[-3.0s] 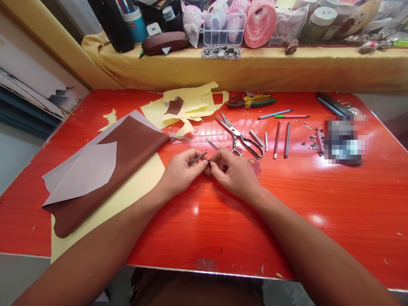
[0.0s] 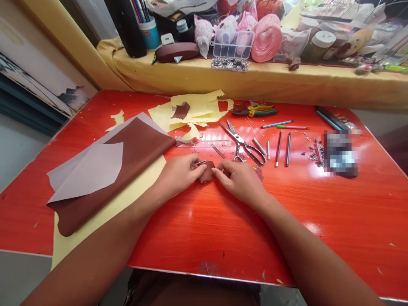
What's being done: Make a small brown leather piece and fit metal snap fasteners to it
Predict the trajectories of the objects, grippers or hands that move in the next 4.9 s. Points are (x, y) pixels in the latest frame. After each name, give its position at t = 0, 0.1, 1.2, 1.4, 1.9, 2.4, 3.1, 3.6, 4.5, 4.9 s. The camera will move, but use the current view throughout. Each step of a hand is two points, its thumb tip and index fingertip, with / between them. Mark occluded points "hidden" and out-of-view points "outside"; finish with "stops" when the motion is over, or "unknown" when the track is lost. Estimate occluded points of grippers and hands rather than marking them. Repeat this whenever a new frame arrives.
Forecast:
thin metal hole punch: hidden (200, 163) (209, 178) (209, 178) (209, 178) (209, 178) (209, 177) (206, 165) (207, 171) (209, 173)

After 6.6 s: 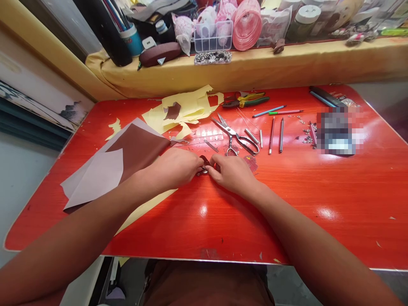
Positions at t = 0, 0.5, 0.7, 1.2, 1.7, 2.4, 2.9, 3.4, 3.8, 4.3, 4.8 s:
small brown leather piece: (204, 163) (204, 163) (204, 164) (204, 164) (206, 169) (211, 170) (210, 162) (212, 170) (217, 169) (214, 166) (215, 170)

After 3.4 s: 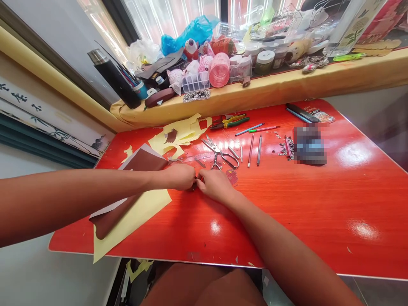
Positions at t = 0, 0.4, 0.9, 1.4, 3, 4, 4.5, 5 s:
left hand: (190, 182)/(182, 187) (184, 181)/(184, 188) (184, 183)/(185, 189) (192, 179)/(186, 184) (184, 185)/(183, 189) stops

